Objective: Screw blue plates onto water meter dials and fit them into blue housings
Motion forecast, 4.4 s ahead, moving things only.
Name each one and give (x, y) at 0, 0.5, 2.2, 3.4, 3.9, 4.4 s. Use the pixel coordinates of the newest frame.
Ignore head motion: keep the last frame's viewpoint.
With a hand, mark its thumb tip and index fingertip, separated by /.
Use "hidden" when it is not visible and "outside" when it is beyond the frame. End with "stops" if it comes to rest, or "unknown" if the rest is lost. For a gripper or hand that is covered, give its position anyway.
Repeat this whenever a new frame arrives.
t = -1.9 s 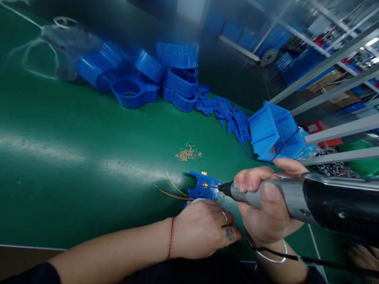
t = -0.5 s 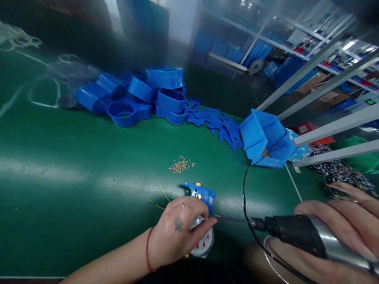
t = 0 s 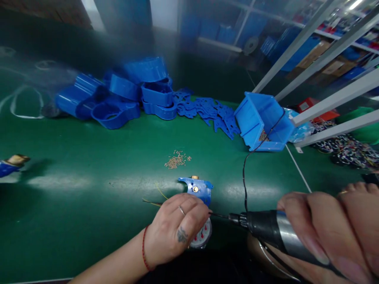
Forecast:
electric screwdriver: hidden (332, 250) (261, 197) (237, 194) (238, 190) (238, 186)
water meter with blue plate and wires: (199, 211) (198, 200) (193, 200) hidden (193, 200) (191, 199)
left hand: (204, 216)/(209, 211) (212, 226)/(219, 219) (218, 238)/(212, 239) unknown

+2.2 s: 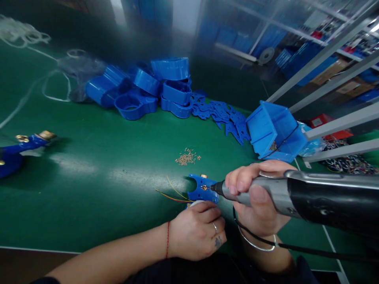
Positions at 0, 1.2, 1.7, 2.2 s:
electric screwdriver: (293, 195) (268, 190) (270, 187) (267, 183)
right hand: (250, 187)/(267, 169) (216, 177)/(234, 162) (220, 175)/(238, 165) (212, 183)/(224, 172)

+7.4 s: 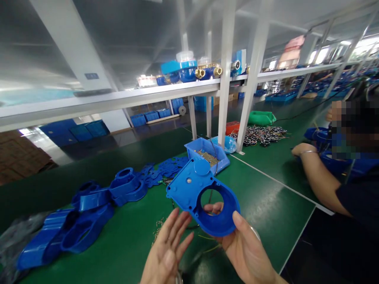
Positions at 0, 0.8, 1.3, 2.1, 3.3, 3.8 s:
water meter with blue plate and wires: hidden (241, 238) (244, 237) (256, 224) (271, 221) (271, 221)
blue plastic housing: (201, 196) (163, 210) (191, 213) (198, 215) (208, 202) (239, 213)
left hand: (170, 243)/(176, 211) (156, 218)/(161, 208) (193, 219)/(182, 220) (199, 219)/(192, 222) (250, 211)/(242, 204) (238, 233)/(242, 227)
right hand: (232, 210)/(216, 207) (222, 236)/(219, 235) (222, 218)/(222, 219) (213, 220)/(212, 226) (218, 226)/(215, 223) (249, 193)/(233, 197)

